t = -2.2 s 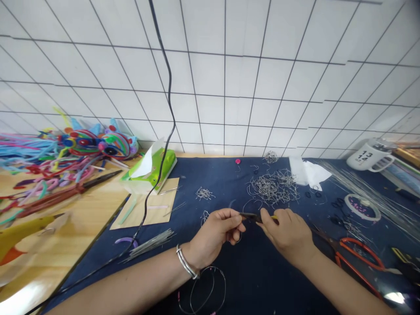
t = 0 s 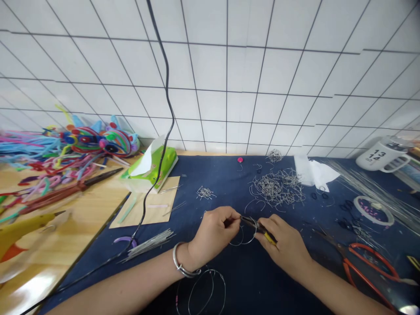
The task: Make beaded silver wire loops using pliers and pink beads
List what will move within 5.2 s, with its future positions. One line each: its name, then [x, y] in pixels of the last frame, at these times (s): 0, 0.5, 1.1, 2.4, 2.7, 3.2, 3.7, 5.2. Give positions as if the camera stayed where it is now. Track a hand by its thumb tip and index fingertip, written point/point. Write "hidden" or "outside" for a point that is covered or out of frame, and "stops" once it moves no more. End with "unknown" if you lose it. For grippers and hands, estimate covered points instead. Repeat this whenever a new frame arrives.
yellow-handled pliers: [260, 227] [262, 226] [268, 229] [268, 225] [257, 224] [253, 217] [265, 208] [253, 218]
coiled silver wire loop: [243, 231] [243, 230] [237, 228] [238, 229] [234, 229] [234, 227] [241, 222] [229, 225]
left hand: [237, 220]/[242, 223] [239, 219]/[242, 221] [235, 211]/[243, 210] [234, 204]/[233, 216] [233, 205]/[233, 216] [238, 211]/[236, 223] [234, 207]/[240, 214] [227, 198]/[229, 207]
right hand: [259, 234]/[258, 226] [260, 233]/[259, 224] [269, 237]/[266, 243] [264, 232]/[263, 238] [249, 231]/[247, 235] [244, 224]/[245, 230] [257, 213]/[256, 216] [257, 221]/[252, 233]

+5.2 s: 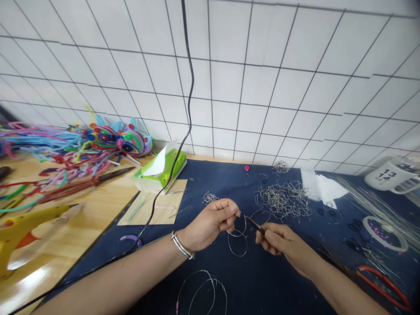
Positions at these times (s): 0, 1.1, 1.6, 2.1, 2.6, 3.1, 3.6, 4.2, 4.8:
yellow-handled pliers: [261, 229] [259, 234] [255, 240] [256, 237] [257, 236] [256, 249] [255, 276] [261, 250] [263, 229]
coiled silver wire loop: [238, 234] [237, 237] [237, 239] [237, 239] [237, 238] [236, 240] [232, 251] [236, 242] [237, 233]
left hand: [237, 206]/[238, 215] [238, 209]/[240, 217] [239, 213]/[240, 221] [237, 209]/[238, 217] [237, 209]/[238, 218] [238, 215]/[238, 224] [239, 232]/[239, 240] [241, 217]/[243, 224] [235, 202]/[237, 208]
right hand: [264, 232]/[259, 244] [260, 241]/[257, 250] [257, 245]/[256, 254] [257, 243]/[255, 250] [258, 242]/[257, 250] [257, 253]/[257, 265] [257, 269]/[259, 303] [263, 244]/[261, 275] [261, 233]/[262, 227]

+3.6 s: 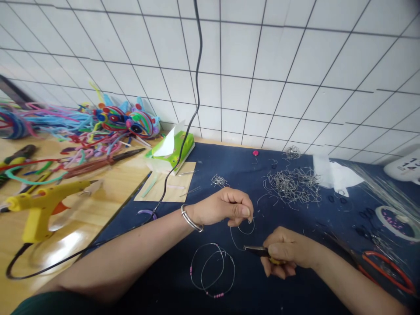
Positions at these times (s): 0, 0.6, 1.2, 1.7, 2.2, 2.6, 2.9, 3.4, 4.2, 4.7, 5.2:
yellow-handled pliers: [264, 252] [270, 230] [272, 211] [268, 215] [268, 216] [269, 219] [270, 221] [273, 223] [271, 219] stops
coiled silver wire loop: [242, 229] [247, 221] [247, 214] [252, 219] [253, 220] [256, 221] [257, 222] [258, 223] [261, 223] stops
left hand: [251, 212]/[251, 219] [253, 198]/[254, 205] [246, 185]/[248, 191] [254, 198]/[255, 203] [259, 207]/[260, 211] [261, 210]/[260, 215] [261, 210]/[261, 216] [260, 213]/[262, 219] [265, 216]/[263, 223] [264, 218]/[261, 222] [263, 218]/[261, 220]
right hand: [266, 247]/[267, 275] [273, 225]/[269, 252] [270, 215]/[271, 210] [267, 220]/[266, 223] [272, 214]/[264, 215] [270, 216]/[265, 212] [270, 214]/[265, 213] [271, 215]/[268, 218] [275, 217]/[270, 218] [272, 220]/[268, 219] [272, 220]/[269, 219]

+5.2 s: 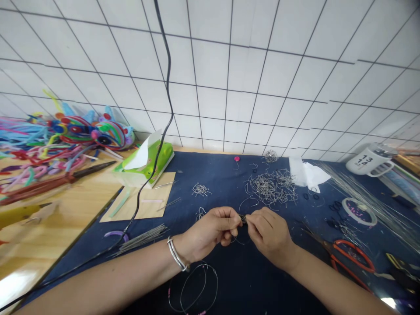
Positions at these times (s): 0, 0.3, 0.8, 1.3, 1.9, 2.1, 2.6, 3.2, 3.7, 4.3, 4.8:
coiled silver wire loop: [241, 227] [242, 225] [243, 219] [243, 219] [241, 224] [241, 224] [242, 225] [242, 224] [238, 228] [239, 231] [240, 232]

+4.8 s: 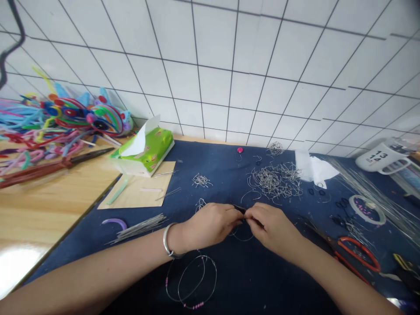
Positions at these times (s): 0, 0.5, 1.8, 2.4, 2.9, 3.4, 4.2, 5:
yellow-handled pliers: [245, 212] [245, 212] [245, 212] [250, 217] [256, 209] [262, 203] [259, 210] [257, 209]
coiled silver wire loop: [242, 227] [243, 226] [243, 231] [233, 214] [233, 213] [234, 215] [238, 217] [241, 218]
left hand: [239, 222]/[243, 220] [238, 221]/[244, 221] [237, 224]/[243, 227] [232, 197]/[235, 201] [231, 198]/[235, 200] [230, 201]/[236, 200] [236, 206]/[239, 209] [237, 210]/[240, 214]
right hand: [251, 219]/[247, 224] [252, 220]/[248, 225] [251, 223]/[249, 229] [254, 233]/[255, 213] [257, 209]/[262, 212] [258, 205]/[257, 211] [253, 212]/[256, 203] [255, 212]/[257, 201]

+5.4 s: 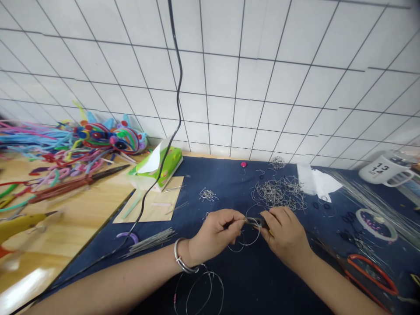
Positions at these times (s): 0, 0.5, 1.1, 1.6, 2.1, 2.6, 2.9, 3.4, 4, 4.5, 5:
right hand: [260, 225]/[261, 215] [261, 226]/[262, 217] [261, 227]/[263, 218] [260, 227]/[261, 218] [261, 229]/[263, 220] [261, 228]/[262, 221] [261, 228]/[262, 222] [260, 230]/[262, 225] stops

